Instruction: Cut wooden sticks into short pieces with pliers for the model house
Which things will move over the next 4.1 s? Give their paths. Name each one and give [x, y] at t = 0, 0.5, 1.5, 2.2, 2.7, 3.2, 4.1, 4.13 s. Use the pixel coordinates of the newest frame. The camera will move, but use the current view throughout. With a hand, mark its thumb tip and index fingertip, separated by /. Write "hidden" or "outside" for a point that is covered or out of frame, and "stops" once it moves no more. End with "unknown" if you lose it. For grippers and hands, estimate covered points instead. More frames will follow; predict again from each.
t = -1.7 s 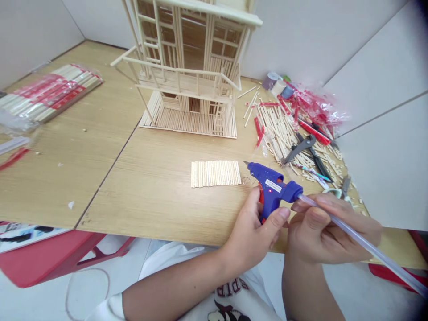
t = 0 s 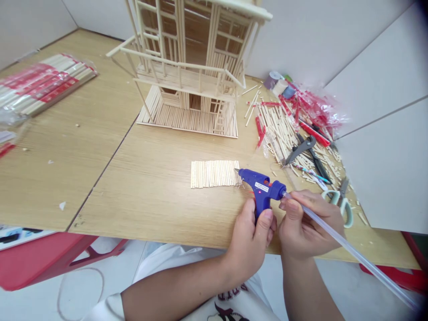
blue hot glue gun: [262, 189] [265, 190] [262, 186] [262, 179] [260, 178] [260, 179] [264, 179] [264, 179]
left hand: [274, 207]/[271, 215] [275, 207]/[272, 217] [272, 204]/[273, 210] [270, 198]/[273, 204] [269, 197]/[271, 200] [269, 197]/[271, 199] [273, 197]/[273, 205] [272, 197]/[273, 205]
right hand: [287, 198]/[290, 197] [288, 199]/[291, 197] [284, 198]/[291, 194] [283, 190]/[289, 185] stops

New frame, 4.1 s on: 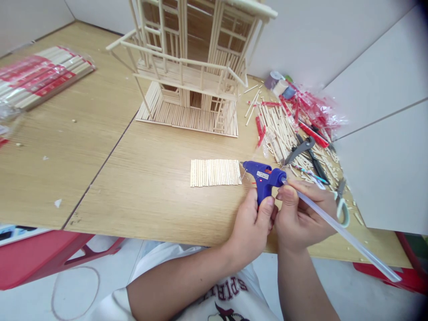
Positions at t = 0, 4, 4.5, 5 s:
blue hot glue gun: [264, 178] [272, 210] [284, 210] [273, 211]
left hand: [272, 196]/[272, 204] [286, 235]/[282, 224] [290, 240]/[282, 229] [286, 240]/[280, 233]
right hand: [281, 187]/[288, 184] [293, 224]/[296, 225] [328, 247]/[328, 235] [307, 228]/[306, 227]

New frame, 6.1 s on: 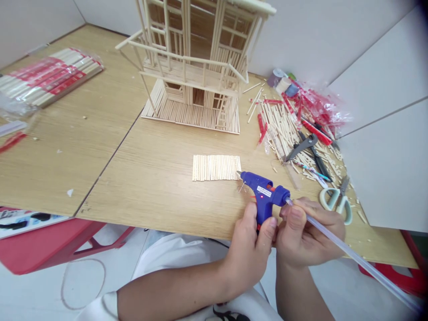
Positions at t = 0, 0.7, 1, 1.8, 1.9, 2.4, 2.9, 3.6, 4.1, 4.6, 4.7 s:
blue hot glue gun: [264, 193] [267, 194] [267, 194] [266, 192] [265, 192] [269, 193] [270, 193] [287, 198] [268, 189] [275, 194] [275, 197]
left hand: [275, 217]/[272, 216] [279, 218]/[274, 211] [279, 217]/[275, 208] [277, 216]/[273, 211] [277, 216]/[273, 210] [277, 218]/[275, 210] [279, 217]/[278, 211] [294, 234]/[282, 208] [278, 217]/[267, 199] [278, 225]/[270, 199] [277, 229]/[268, 197]
right hand: [293, 206]/[284, 212] [292, 203]/[284, 212] [292, 202]/[284, 212] [288, 200]/[281, 211] [288, 199]/[282, 209] [294, 201]/[286, 213] [294, 201]/[287, 212] [326, 237]/[306, 228] [294, 215]/[312, 205] [268, 210]/[262, 195] [265, 213]/[259, 194]

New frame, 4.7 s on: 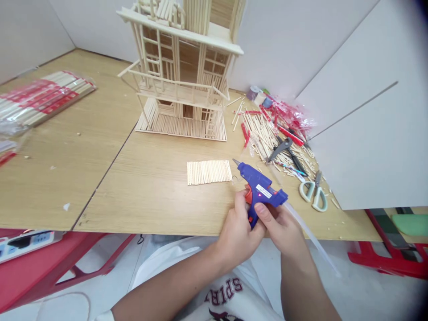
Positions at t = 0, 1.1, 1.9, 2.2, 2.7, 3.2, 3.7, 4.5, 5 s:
blue hot glue gun: [261, 191] [265, 181] [252, 173] [253, 173] [255, 178] [256, 183] [259, 188] [234, 194] [229, 181]
left hand: [265, 219]/[256, 192] [214, 215]/[217, 203] [170, 199]/[165, 188] [169, 200]/[166, 188] [170, 201]/[166, 189] [170, 199]/[166, 189] [170, 197]/[165, 188] [167, 198]/[166, 190] [169, 201]/[167, 191]
right hand: [253, 205]/[248, 190] [265, 180]/[251, 191] [249, 172]/[246, 191] [249, 173]/[248, 192] [250, 178]/[251, 198] [252, 182]/[253, 202] [254, 187]/[254, 208] [231, 195]/[225, 211] [225, 181]/[226, 203]

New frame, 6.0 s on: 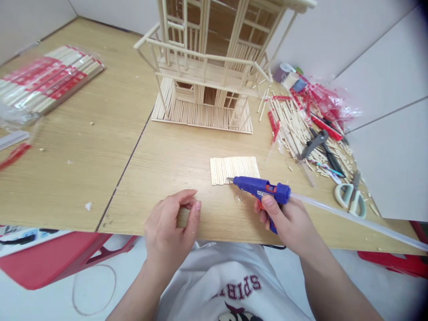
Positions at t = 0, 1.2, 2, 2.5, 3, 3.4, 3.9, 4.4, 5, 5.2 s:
blue hot glue gun: [264, 193] [343, 202] [331, 204] [332, 202] [332, 203] [329, 203] [325, 205] [297, 205] [245, 221] [221, 215]
left hand: [195, 204]/[194, 195] [196, 201]/[193, 194] [249, 212]/[249, 196] [251, 202]/[247, 182] [247, 188]/[243, 171] [256, 239]/[255, 203] [221, 215]/[210, 185] [247, 246]/[249, 237] [245, 242]/[227, 215] [224, 233]/[219, 217]
right hand: [262, 196]/[257, 213] [385, 206]/[314, 201] [349, 200]/[311, 200] [345, 201]/[312, 201] [347, 202]/[313, 202] [346, 203]/[309, 200] [343, 204]/[306, 201] [314, 198]/[267, 198] [235, 249]/[223, 219] [236, 237]/[221, 215]

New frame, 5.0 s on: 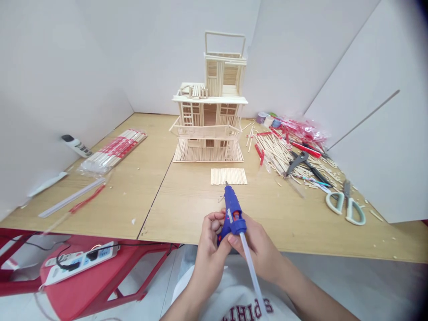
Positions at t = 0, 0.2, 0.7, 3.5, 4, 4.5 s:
blue hot glue gun: [232, 214] [218, 215] [193, 207] [155, 192] stops
long wooden stick: hidden hidden hidden [306, 149] [255, 176] [229, 184]
left hand: [234, 229]/[225, 218] [221, 226]/[220, 222] [199, 219]/[197, 218] unknown
right hand: [229, 235]/[221, 218] [228, 228]/[220, 216] [235, 224]/[228, 223] [305, 142]/[304, 145] [256, 161]/[260, 158] [245, 173]/[247, 171]

